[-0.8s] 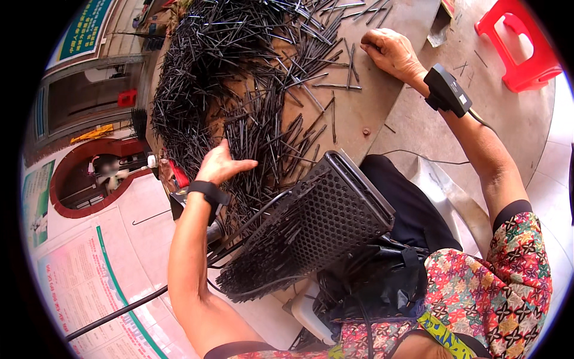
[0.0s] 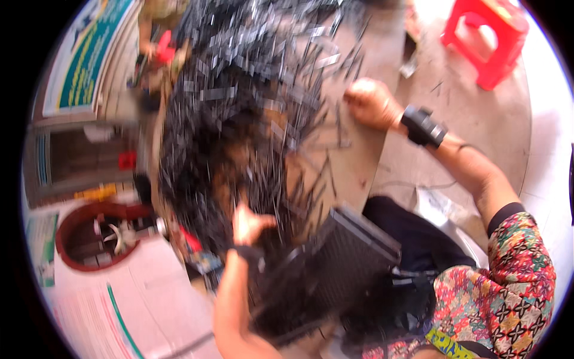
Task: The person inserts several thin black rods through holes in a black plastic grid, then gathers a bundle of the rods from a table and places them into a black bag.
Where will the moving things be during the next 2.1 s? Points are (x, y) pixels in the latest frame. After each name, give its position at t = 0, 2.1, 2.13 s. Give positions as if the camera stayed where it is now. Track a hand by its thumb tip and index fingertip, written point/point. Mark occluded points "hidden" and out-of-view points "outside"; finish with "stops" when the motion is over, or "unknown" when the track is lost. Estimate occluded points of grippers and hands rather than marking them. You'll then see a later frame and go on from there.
left hand: (271, 222)/(260, 204) (212, 211)/(210, 206) (209, 209)/(209, 206)
right hand: (353, 104)/(350, 100) (343, 101)/(344, 97) (336, 107)/(338, 103)

